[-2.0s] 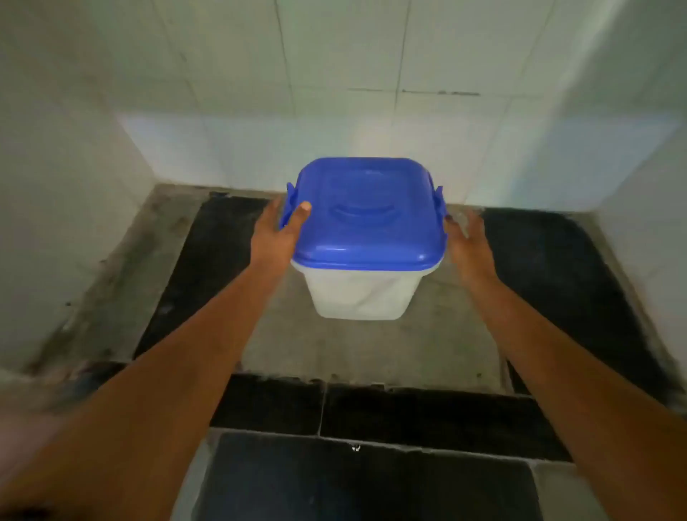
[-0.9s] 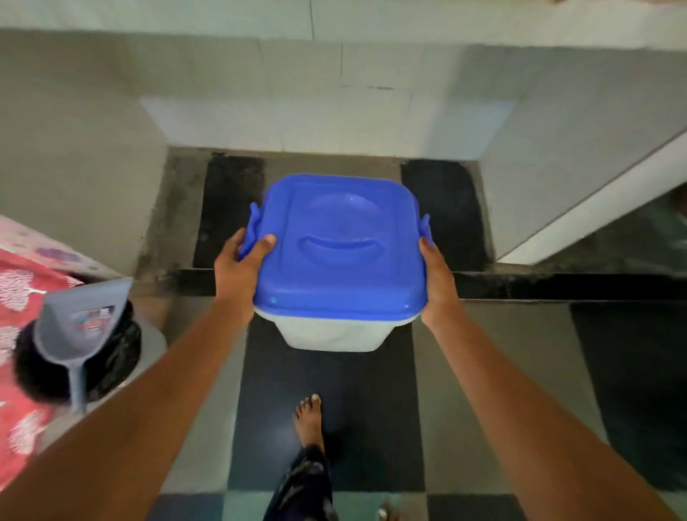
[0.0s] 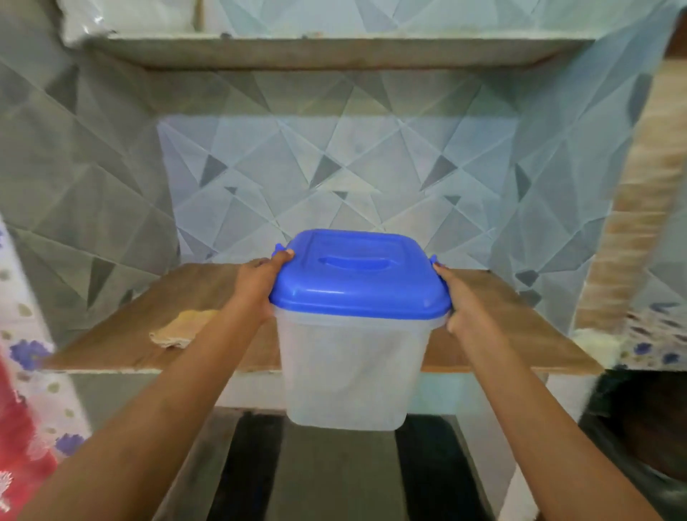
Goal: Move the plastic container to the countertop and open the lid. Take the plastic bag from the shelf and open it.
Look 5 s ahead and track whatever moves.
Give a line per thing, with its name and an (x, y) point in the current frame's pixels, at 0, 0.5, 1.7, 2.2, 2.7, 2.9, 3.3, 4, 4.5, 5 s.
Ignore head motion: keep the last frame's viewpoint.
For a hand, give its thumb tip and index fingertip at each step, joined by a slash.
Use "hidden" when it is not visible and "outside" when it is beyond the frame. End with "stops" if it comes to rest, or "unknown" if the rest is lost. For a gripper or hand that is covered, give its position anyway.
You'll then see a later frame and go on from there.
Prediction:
translucent plastic container: (352, 354) (356, 285) (355, 282) (353, 290) (354, 273) stops
blue plastic lid: (359, 271) (362, 229) (357, 239) (354, 242) (354, 239) (353, 239) (364, 197) (462, 251) (455, 291) (460, 291)
left hand: (296, 248)/(286, 258) (313, 218)/(308, 225) (308, 224)/(308, 238) (293, 248)/(300, 248) (303, 222)/(313, 234) (316, 218)/(322, 228) (328, 173)/(326, 176) (467, 261)/(471, 255) (460, 323)/(465, 318) (462, 269)/(457, 259)
right hand: (430, 263)/(422, 260) (408, 221)/(404, 229) (400, 227)/(403, 238) unknown

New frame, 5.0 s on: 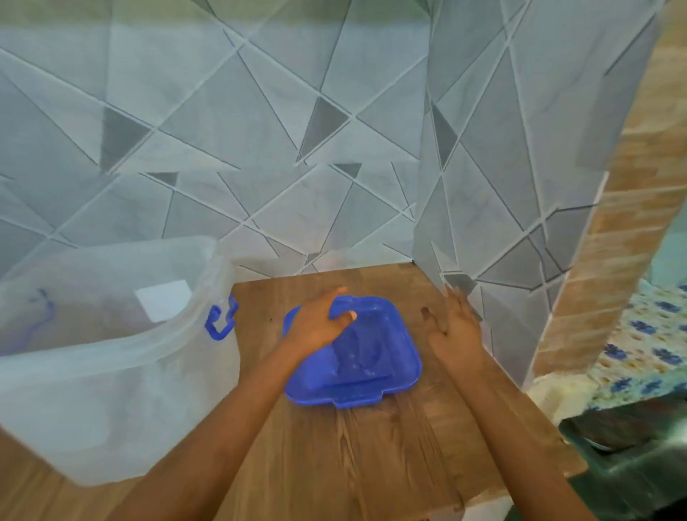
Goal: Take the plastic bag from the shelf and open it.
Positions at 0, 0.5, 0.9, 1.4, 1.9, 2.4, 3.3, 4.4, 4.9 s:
left hand: (351, 312)/(346, 288) (102, 99)/(28, 18) unknown
right hand: (420, 307)/(444, 286) (203, 116)/(231, 63) outside unknown

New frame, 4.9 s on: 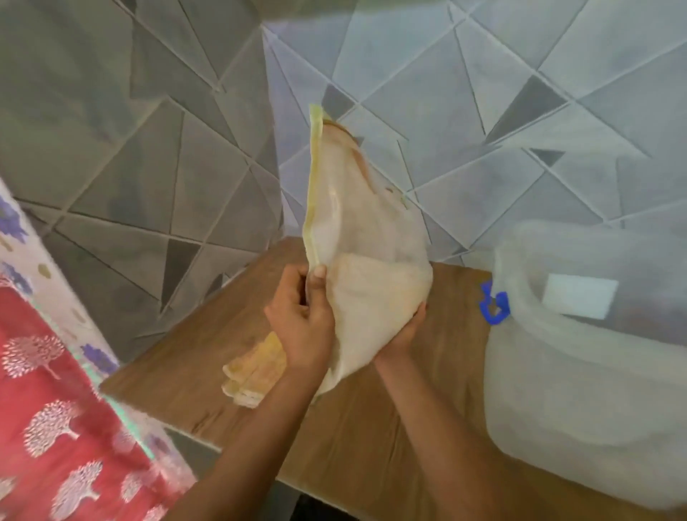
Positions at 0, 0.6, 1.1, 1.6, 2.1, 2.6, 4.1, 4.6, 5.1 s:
clear zippered plastic bag: (363, 263) (372, 349) (374, 354) (392, 333) (389, 334) (377, 343) (370, 358) (375, 344) (377, 345)
left hand: (314, 265)/(319, 288) (342, 386)/(338, 399) (337, 229)/(344, 236) (407, 220)/(397, 227) (398, 220)/(390, 223) (393, 251)/(373, 261) (369, 317)/(338, 299) (341, 300)/(322, 291) (342, 294)/(327, 334)
right hand: (421, 300)/(387, 282) (436, 317)/(418, 315) (421, 240)/(431, 235) (410, 231)/(404, 233) (411, 224)/(411, 225) (395, 254)/(393, 260) (368, 268)/(405, 227) (430, 223)/(446, 197) (396, 223)/(398, 212)

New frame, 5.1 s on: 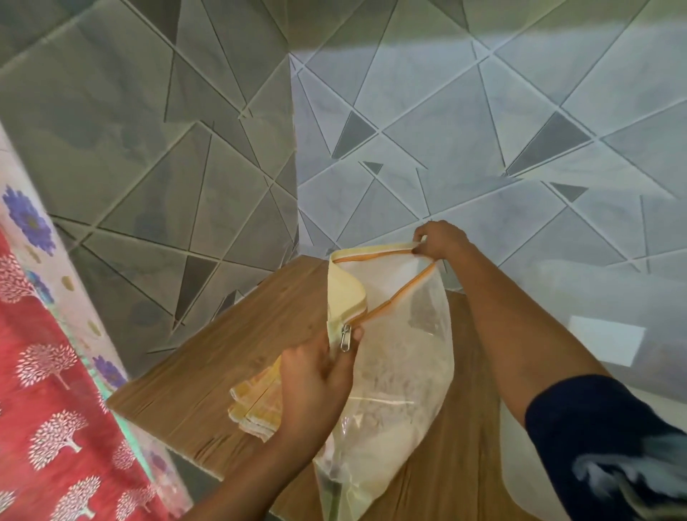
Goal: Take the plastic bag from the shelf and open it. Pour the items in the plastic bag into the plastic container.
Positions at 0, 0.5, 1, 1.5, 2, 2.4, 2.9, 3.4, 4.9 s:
clear zippered plastic bag: (389, 376) (385, 381) (388, 392) (354, 275) (436, 124) (467, 112) (419, 117) (414, 113) (599, 93)
left hand: (360, 330)/(342, 368) (344, 330)/(350, 351) (345, 325)/(347, 364) (275, 101)/(281, 138) outside outside outside outside unknown
right hand: (413, 251)/(415, 239) (425, 254)/(406, 231) (425, 282)/(419, 276) (462, 181)/(466, 175) (647, 41)/(653, 31) outside outside outside outside

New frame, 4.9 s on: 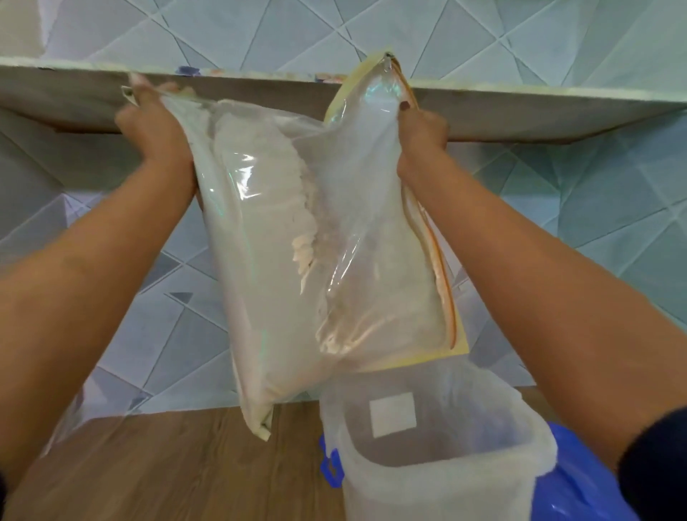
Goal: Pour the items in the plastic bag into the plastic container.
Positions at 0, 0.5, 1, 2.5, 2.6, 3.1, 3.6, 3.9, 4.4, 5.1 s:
clear zippered plastic bag: (322, 247) (332, 292) (358, 306) (362, 338) (359, 338) (362, 330) (384, 343) (397, 342) (396, 342) (451, 322)
right hand: (400, 104)/(389, 116) (427, 186)/(424, 202) (465, 252)/(459, 262) (394, 212)/(393, 222) (397, 213)/(398, 222) (403, 200)/(400, 214) (426, 200)/(428, 215) (441, 207)/(441, 221) (470, 209)/(470, 222) (557, 188)/(555, 203)

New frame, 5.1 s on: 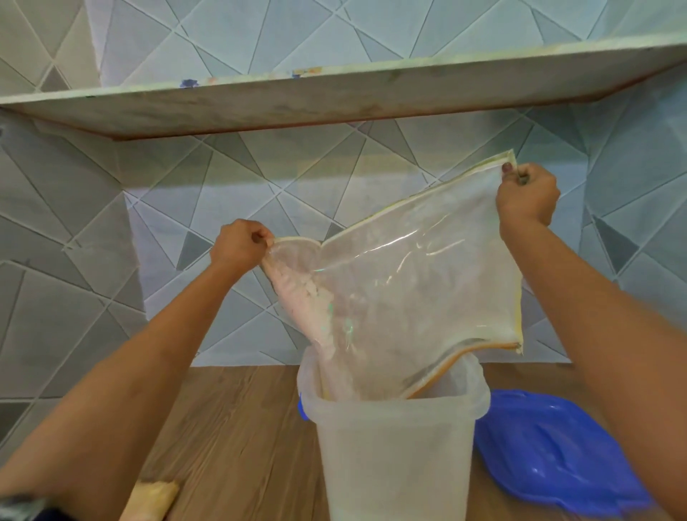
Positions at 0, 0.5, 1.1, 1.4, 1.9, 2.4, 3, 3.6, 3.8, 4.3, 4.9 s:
clear zippered plastic bag: (403, 290) (419, 282) (431, 292) (428, 286) (429, 287) (439, 282) (450, 272) (441, 265) (438, 272) (433, 269) (448, 261)
left hand: (257, 243)/(273, 242) (283, 206)/(296, 208) (307, 235)/(306, 197) (296, 210)/(275, 167) (301, 202)/(284, 171) (353, 198)/(341, 218) (351, 174)/(334, 169) (358, 175)/(338, 165) (344, 165)/(323, 147) (354, 187)/(340, 176) (350, 178)/(332, 157)
right hand: (510, 160)/(509, 175) (460, 170)/(476, 150) (400, 194)/(402, 198) (401, 187)/(403, 193) (406, 186)/(408, 191) (413, 176)/(413, 180) (427, 158)/(426, 162) (411, 159)/(411, 163) (404, 169)/(405, 173) (396, 163)/(396, 168) (407, 146)/(407, 151)

